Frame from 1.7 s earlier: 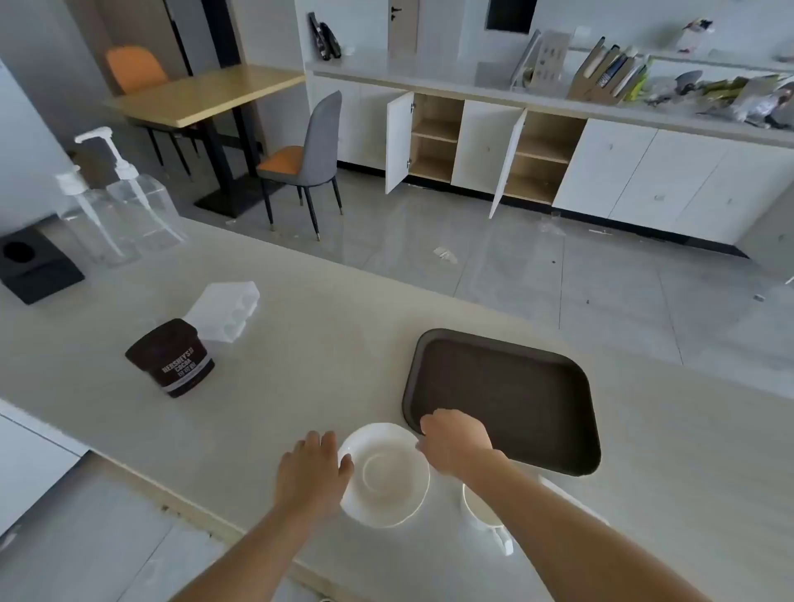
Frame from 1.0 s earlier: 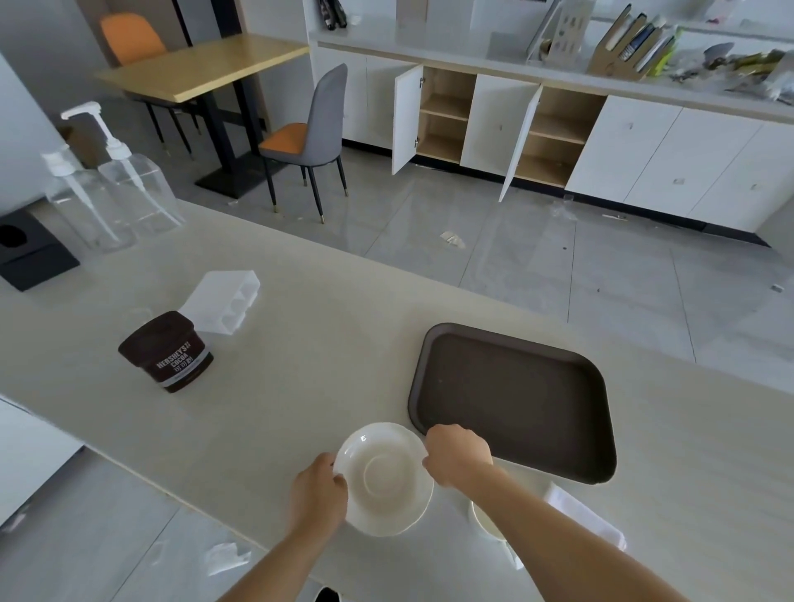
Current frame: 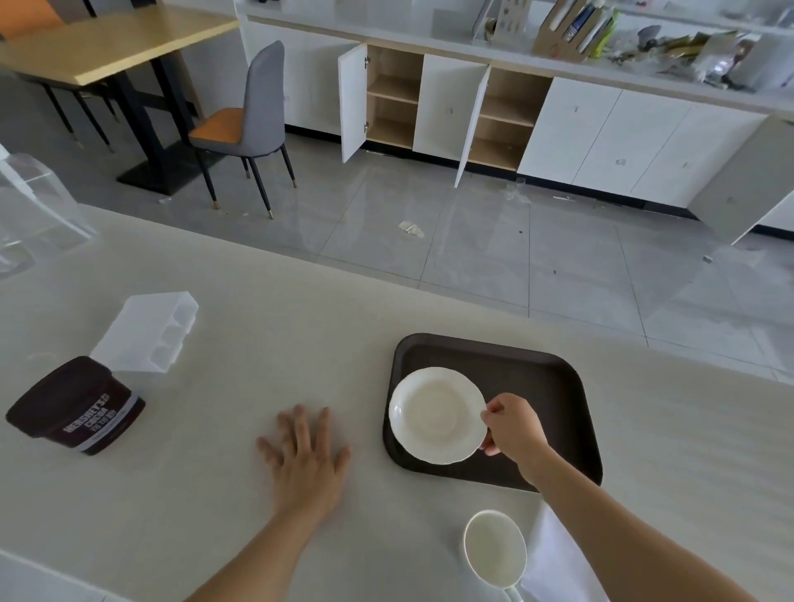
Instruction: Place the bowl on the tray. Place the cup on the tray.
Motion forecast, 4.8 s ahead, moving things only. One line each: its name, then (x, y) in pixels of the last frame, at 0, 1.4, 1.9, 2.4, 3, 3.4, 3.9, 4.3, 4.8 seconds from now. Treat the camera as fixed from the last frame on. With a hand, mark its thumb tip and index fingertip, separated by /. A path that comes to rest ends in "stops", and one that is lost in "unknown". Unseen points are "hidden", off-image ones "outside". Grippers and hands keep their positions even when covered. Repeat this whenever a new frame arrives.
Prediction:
white cup with handle: (495, 550) (495, 550) (495, 550) (489, 539) (521, 479) (520, 434) (514, 431) stops
right hand: (491, 414)/(482, 417) (483, 419)/(484, 415) (538, 526)/(540, 537) (505, 585)/(518, 598) (552, 513)/(559, 525) (551, 455)/(551, 463) (548, 444)/(545, 448) (563, 460)/(565, 447) (597, 514)/(593, 505)

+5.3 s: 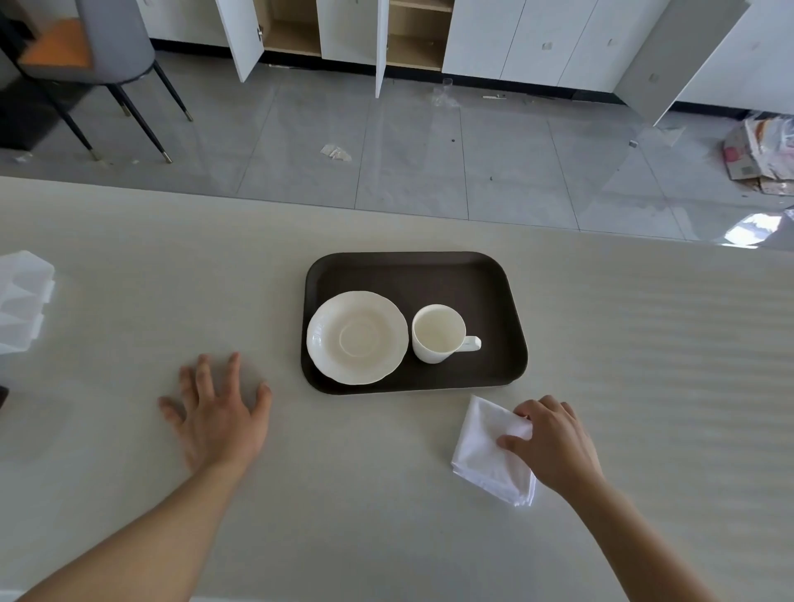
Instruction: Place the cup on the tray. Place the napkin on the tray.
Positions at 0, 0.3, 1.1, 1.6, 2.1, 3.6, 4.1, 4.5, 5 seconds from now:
white shallow bowl: (357, 338) (357, 338) (357, 338) (357, 338) (357, 338) (354, 327) (350, 298) (348, 290) (346, 285)
folded white napkin: (495, 452) (502, 448) (496, 320) (494, 321) (482, 319) (466, 318) stops
right hand: (500, 435)/(512, 414) (516, 432)/(528, 433) (510, 332)/(524, 320) (519, 348)/(527, 328) (491, 314)/(491, 303) (381, 292)/(380, 295) (390, 278)/(389, 281) (391, 280)/(390, 280) (391, 286)/(392, 281)

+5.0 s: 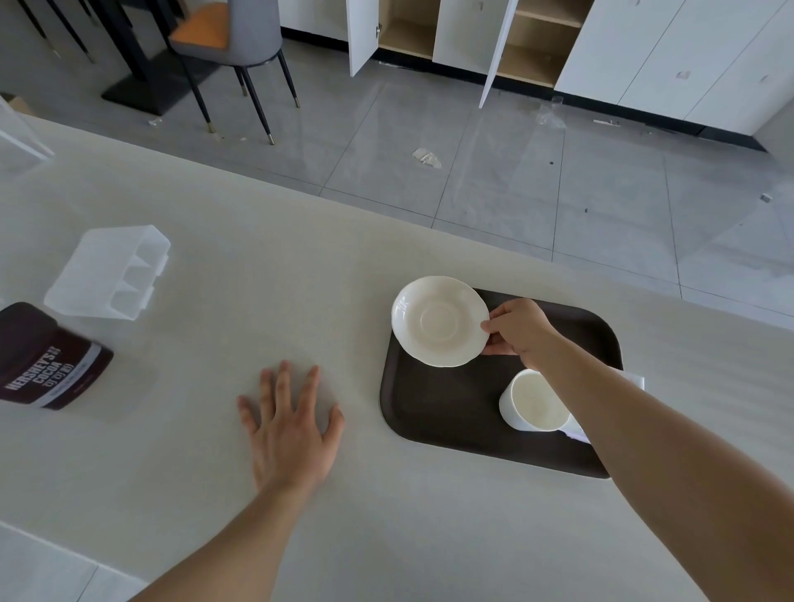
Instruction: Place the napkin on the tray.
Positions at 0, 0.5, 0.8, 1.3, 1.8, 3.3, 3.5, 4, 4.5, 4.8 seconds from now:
white cup with handle: (535, 401) (535, 401) (535, 401) (535, 401) (535, 399) (529, 330) (528, 328) stops
right hand: (485, 329)/(487, 324) (487, 333)/(486, 322) (486, 331)/(488, 321) (606, 399)/(582, 384) (573, 418)/(568, 425) (522, 350)/(528, 369) (520, 349)/(527, 367) (518, 347)/(527, 365) (516, 348)/(527, 362) (557, 373)/(562, 381)

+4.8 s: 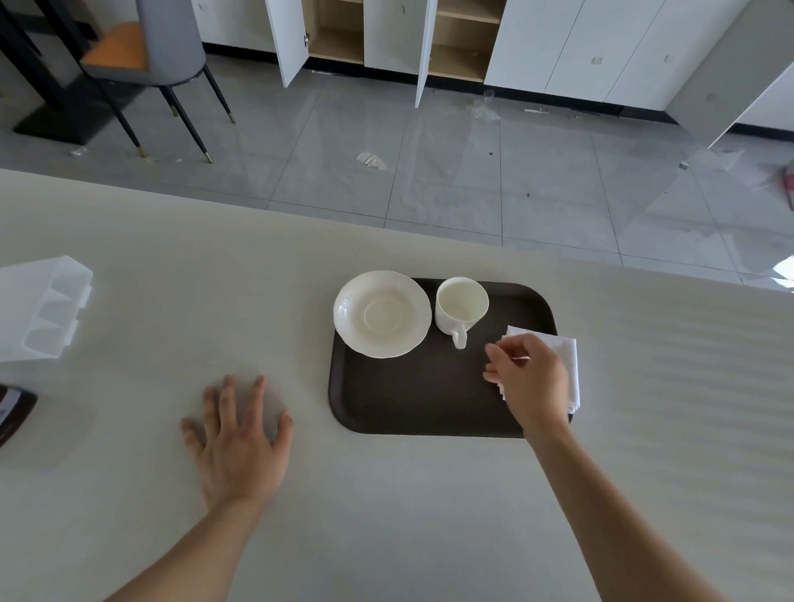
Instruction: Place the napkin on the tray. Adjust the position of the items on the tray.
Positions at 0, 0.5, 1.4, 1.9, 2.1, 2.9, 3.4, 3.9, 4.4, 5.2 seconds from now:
folded white napkin: (546, 369) (550, 373) (543, 358) (539, 355) (538, 353) (533, 326) (528, 322) (524, 322) (511, 323) (512, 326)
left hand: (283, 418)/(255, 384) (283, 416)/(255, 385) (505, 412)/(511, 377) (484, 408)/(496, 400) (487, 401)/(496, 398) (490, 378)/(500, 376) (489, 380)/(499, 374) (508, 375)/(506, 354) (523, 380)/(511, 337) (529, 390)/(520, 336)
right hand: (492, 346)/(497, 353) (567, 379)/(578, 370) (549, 375)/(552, 356) (543, 393)/(546, 374) (543, 390)/(548, 374) (540, 363)/(542, 352) (539, 358)/(540, 346) (533, 360)/(538, 328) (521, 333)/(523, 303) (544, 356)/(542, 332)

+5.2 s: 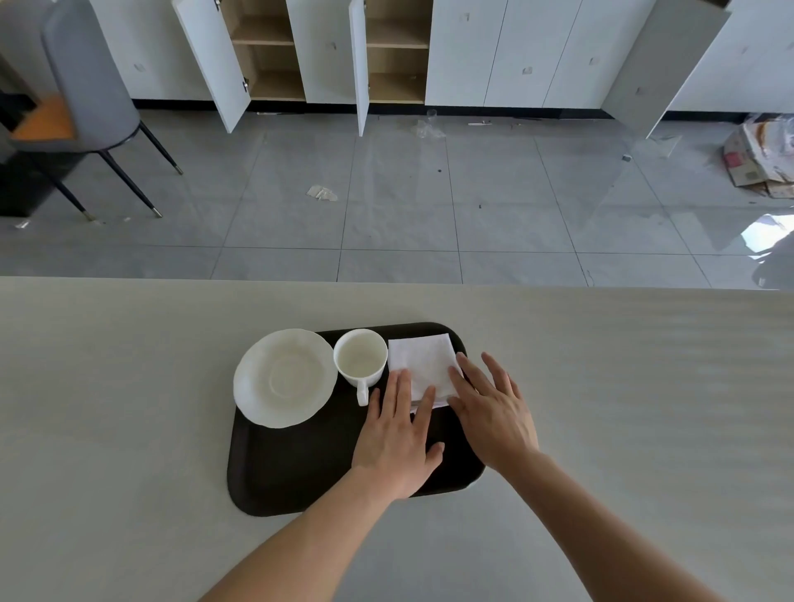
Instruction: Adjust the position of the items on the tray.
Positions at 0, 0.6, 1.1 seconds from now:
left hand: (442, 438)/(429, 381) (434, 426)/(427, 375) (430, 424)/(428, 371)
right hand: (455, 398)/(456, 370) (453, 404)/(448, 380) (446, 384)/(446, 366)

